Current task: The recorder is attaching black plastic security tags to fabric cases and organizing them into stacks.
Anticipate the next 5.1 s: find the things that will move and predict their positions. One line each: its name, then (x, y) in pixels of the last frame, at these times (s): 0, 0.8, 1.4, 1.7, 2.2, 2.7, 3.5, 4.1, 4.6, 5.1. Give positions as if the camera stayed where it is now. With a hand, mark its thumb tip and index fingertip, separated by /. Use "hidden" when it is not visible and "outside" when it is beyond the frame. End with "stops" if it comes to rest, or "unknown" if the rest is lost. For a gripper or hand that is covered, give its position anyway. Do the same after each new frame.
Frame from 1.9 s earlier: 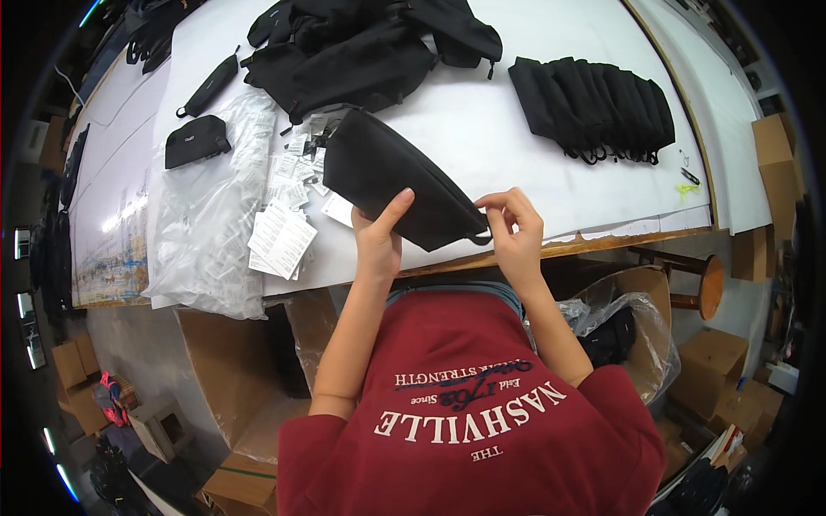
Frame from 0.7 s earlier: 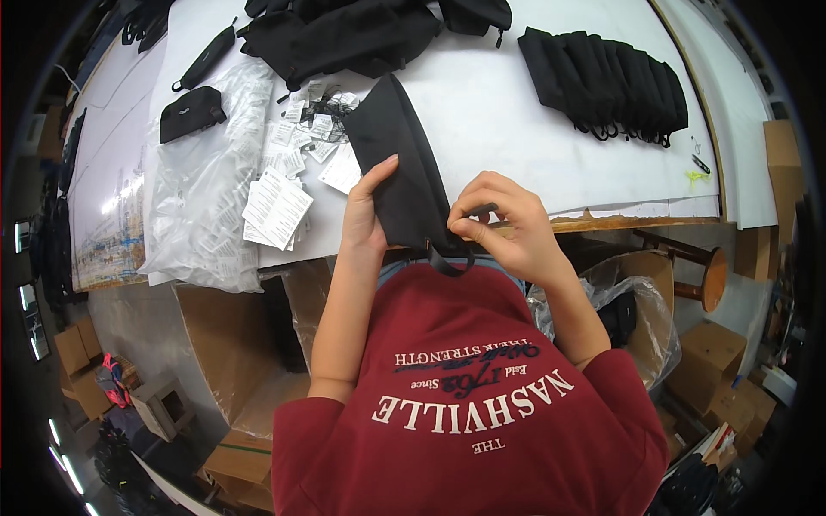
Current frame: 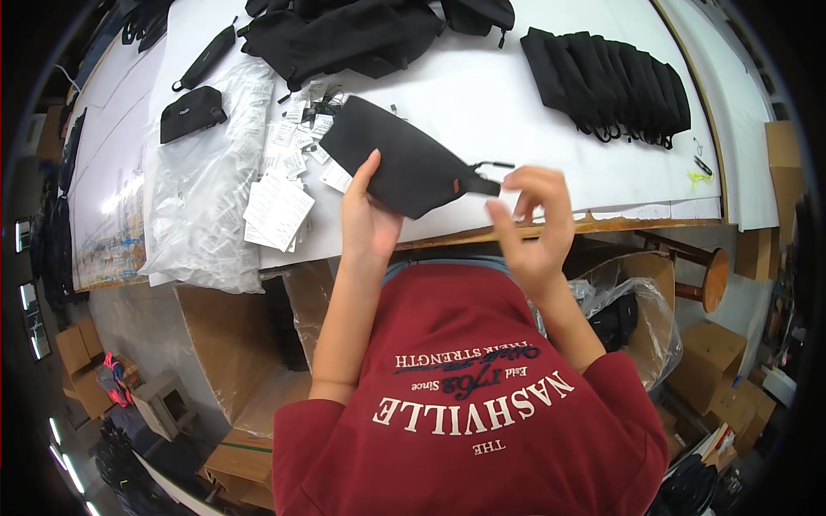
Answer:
black fabric zip case: (398, 160) (444, 179) (448, 156) (569, 96) (696, 111) (686, 105) (692, 119) (679, 104) (691, 95) (665, 39)
stack of black fabric cases: (607, 85) (607, 85) (607, 85) (607, 85) (607, 85) (607, 85) (607, 85) (598, 85) (614, 80) (600, 23)
left hand: (377, 153)/(390, 142) (398, 172)/(398, 168) (500, 223)/(497, 174) (594, 370)/(628, 349) (639, 321)/(629, 329) (369, 198)/(358, 207) (387, 217)/(373, 220) (415, 210)/(403, 212) (575, 94)/(531, 78) (577, 36)/(537, 23)
right hand: (486, 205)/(503, 183) (487, 173)/(490, 159) (496, 144)/(498, 143) (621, 134)/(613, 126) (708, 136)/(704, 136) (667, 103)/(679, 96) (624, 89)/(640, 79) (693, 114)/(708, 125) (689, 113)/(677, 110) (656, 57)/(656, 62)

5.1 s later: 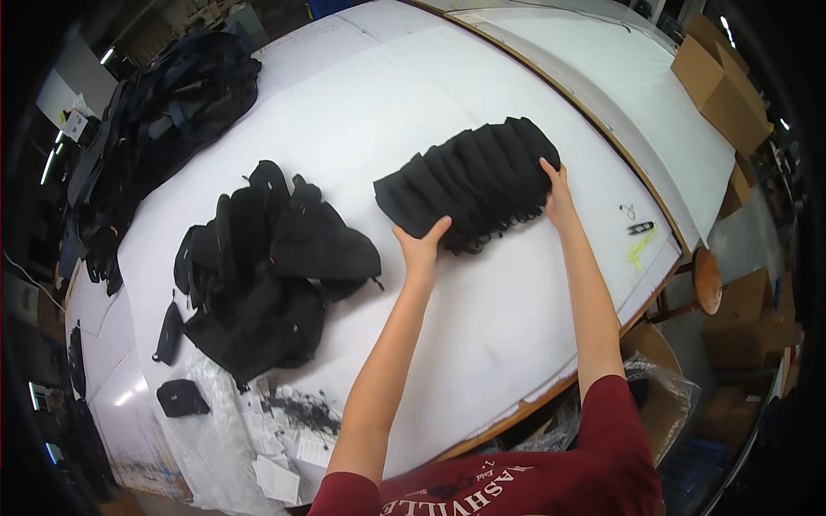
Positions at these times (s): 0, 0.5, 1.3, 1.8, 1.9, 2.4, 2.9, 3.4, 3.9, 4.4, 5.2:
black fabric zip case: (539, 146) (466, 91) hidden hidden hidden hidden hidden hidden hidden hidden hidden
stack of black fabric cases: (467, 181) (406, 126) (398, 182) stops
black fabric zip case: (325, 252) (325, 252) (325, 252) (333, 327) (342, 369) (355, 389) stops
black plastic tag string: hidden hidden hidden hidden hidden hidden hidden (346, 494) (397, 472) (401, 438) (360, 509)
left hand: (450, 218)/(412, 214) (384, 147)/(352, 159) (396, 428)/(389, 409) (332, 477)/(333, 468) (326, 460)/(321, 454) (328, 437)/(321, 439) (328, 439)/(320, 441) (365, 489)/(360, 486) (377, 489)/(370, 485) (372, 473)/(366, 466) (282, 496)/(272, 488)
right hand: (542, 160)/(547, 154) (474, 101)/(485, 105) (375, 274)/(366, 237) (380, 324)/(382, 315) (393, 361)/(392, 350) (425, 405)/(418, 394) (379, 457)/(370, 455) (349, 453)/(342, 458) (401, 427)/(389, 436) (403, 436)/(410, 427) (372, 500)/(373, 497)

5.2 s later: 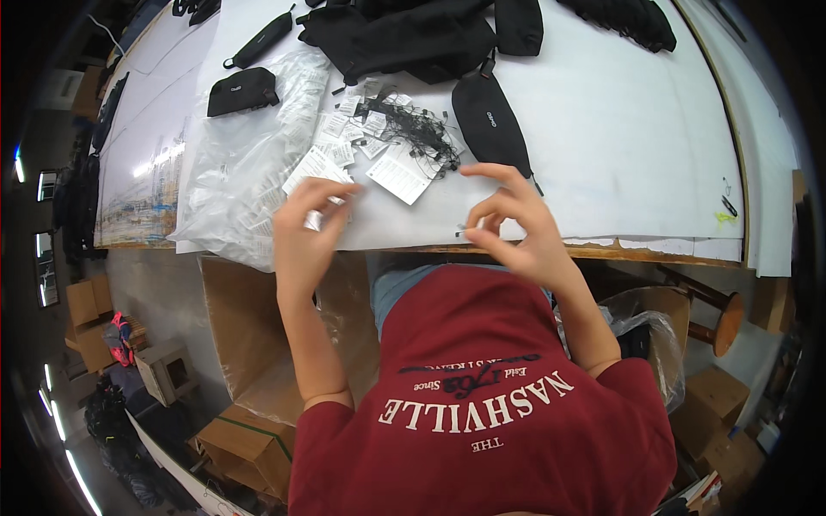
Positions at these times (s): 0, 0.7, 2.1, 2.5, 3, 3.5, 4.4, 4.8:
black fabric zip case: (489, 124) (489, 124) (489, 124) (492, 142) (542, 201) (492, 204) (496, 230) (499, 232)
black plastic tag string: (463, 231) hidden (512, 206) (564, 197) (598, 213) (524, 210) (523, 212) (515, 218)
black and white hang tag: (318, 181) (462, 203) (493, 240) (528, 221) (591, 233) (555, 204) (528, 188) (517, 197)
left hand: (337, 196)/(334, 178) (466, 215)/(448, 177) (497, 178)/(495, 177) (513, 87)/(512, 77) (559, 213)/(557, 196) (491, 222)/(496, 209) (503, 224)/(499, 213) (501, 227)/(499, 218)
right hand: (475, 231)/(481, 227) (459, 210)/(458, 206) (517, 198)/(510, 211) (569, 205)/(561, 213) (601, 227)/(600, 227) (519, 232)/(519, 222) (533, 218)/(538, 220) (529, 219)/(530, 220)

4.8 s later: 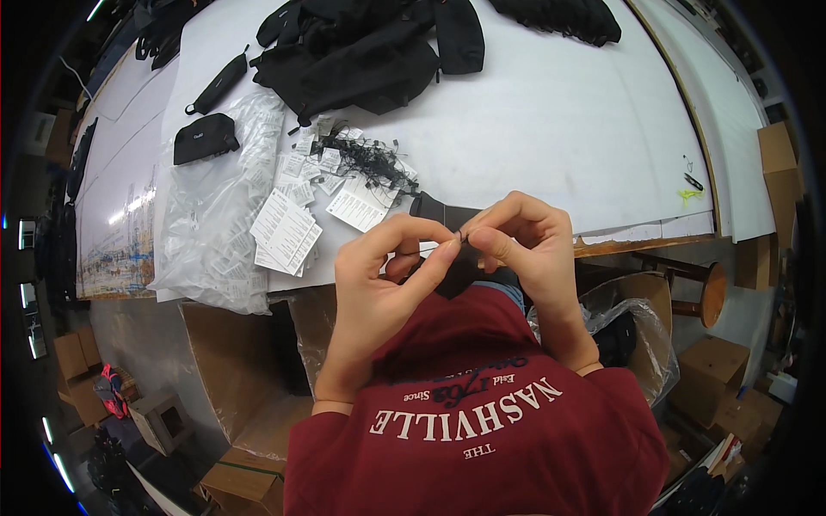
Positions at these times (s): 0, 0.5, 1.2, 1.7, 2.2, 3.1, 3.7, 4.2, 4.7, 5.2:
black fabric zip case: (449, 252) (447, 247) (463, 235) (489, 231) (490, 231) (427, 308) (441, 283) (451, 295) (454, 296) (447, 262)
black plastic tag string: (457, 237) (463, 251) (522, 193) (547, 188) (544, 186) (514, 204) (498, 214) (493, 228) (497, 231) (515, 208)
black and white hang tag: (460, 217) (443, 273) (509, 205) (524, 197) (518, 196) (507, 290) (518, 170) (487, 184) (488, 183) (501, 156)
left hand: (448, 247)/(444, 239) (457, 249)/(442, 223) (443, 248)/(432, 217) (455, 237)/(458, 212) (449, 235)/(457, 219) (383, 322)/(407, 278) (418, 315)/(409, 300) (434, 328)/(424, 313) (438, 331)/(427, 315) (416, 289)/(415, 272)
right hand: (473, 235)/(475, 236) (466, 253)/(476, 257) (546, 160)/(535, 176) (568, 155)/(551, 165) (562, 157)/(548, 168) (491, 291)/(469, 270) (523, 167)/(501, 172) (489, 175)/(475, 192) (493, 182)/(479, 203) (508, 156)/(501, 171)

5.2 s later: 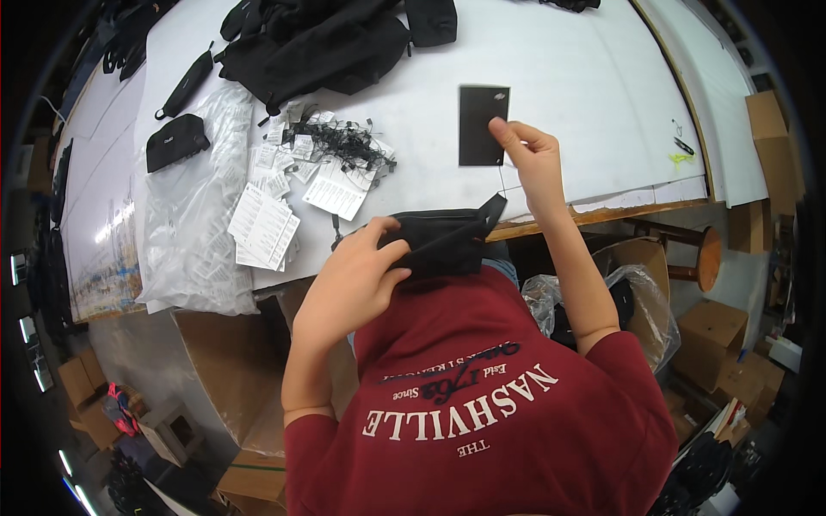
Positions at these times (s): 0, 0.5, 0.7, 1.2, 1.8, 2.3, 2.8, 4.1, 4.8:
black fabric zip case: (432, 243) (405, 250) (402, 250) (406, 181) (418, 185) (361, 176) (379, 186) (378, 179) (427, 193)
left hand: (403, 273)/(401, 255) (411, 271)/(409, 260) (348, 176)/(347, 168) (278, 135)/(266, 133) (400, 186)/(396, 172) (382, 187)/(373, 168) (390, 195)/(381, 179) (349, 184)/(366, 164) (380, 192)/(374, 184)
right hand: (490, 124)/(484, 141) (436, 263)/(449, 246) (446, 263)/(457, 246) (446, 201)/(460, 193) (449, 205)/(460, 192) (423, 206)/(441, 202) (452, 172)/(456, 168) (417, 238)/(419, 185) (468, 181)/(470, 172)

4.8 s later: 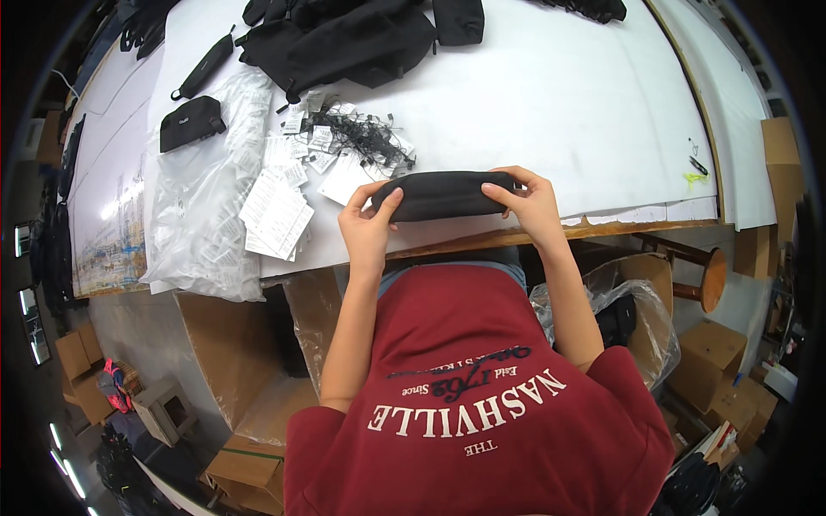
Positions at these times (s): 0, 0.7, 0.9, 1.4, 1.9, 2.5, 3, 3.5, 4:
black fabric zip case: (445, 195) (552, 84) stops
black and white hang tag: hidden (281, 209) (276, 207) (277, 204) (361, 206) (348, 197) (389, 210) (393, 218) (421, 248)
black plastic tag string: hidden hidden (397, 129) (398, 120) (424, 112) (449, 160) (426, 191) (411, 179) (428, 210)
left hand: (397, 190)/(391, 182) (268, 217)/(249, 198) (269, 211)/(246, 195) (265, 210)/(256, 218) (390, 220)/(351, 183) (322, 204)/(331, 189) (386, 219)/(362, 222) (402, 225)/(400, 199) (414, 225)/(418, 208)
right hand: (486, 186)/(488, 177) (463, 136)/(463, 128) (402, 128)/(409, 124) (405, 95)/(413, 99) (462, 92)/(462, 52) (459, 159)/(464, 96) (434, 187)/(449, 114) (426, 184)/(434, 134) (435, 214)/(433, 210)

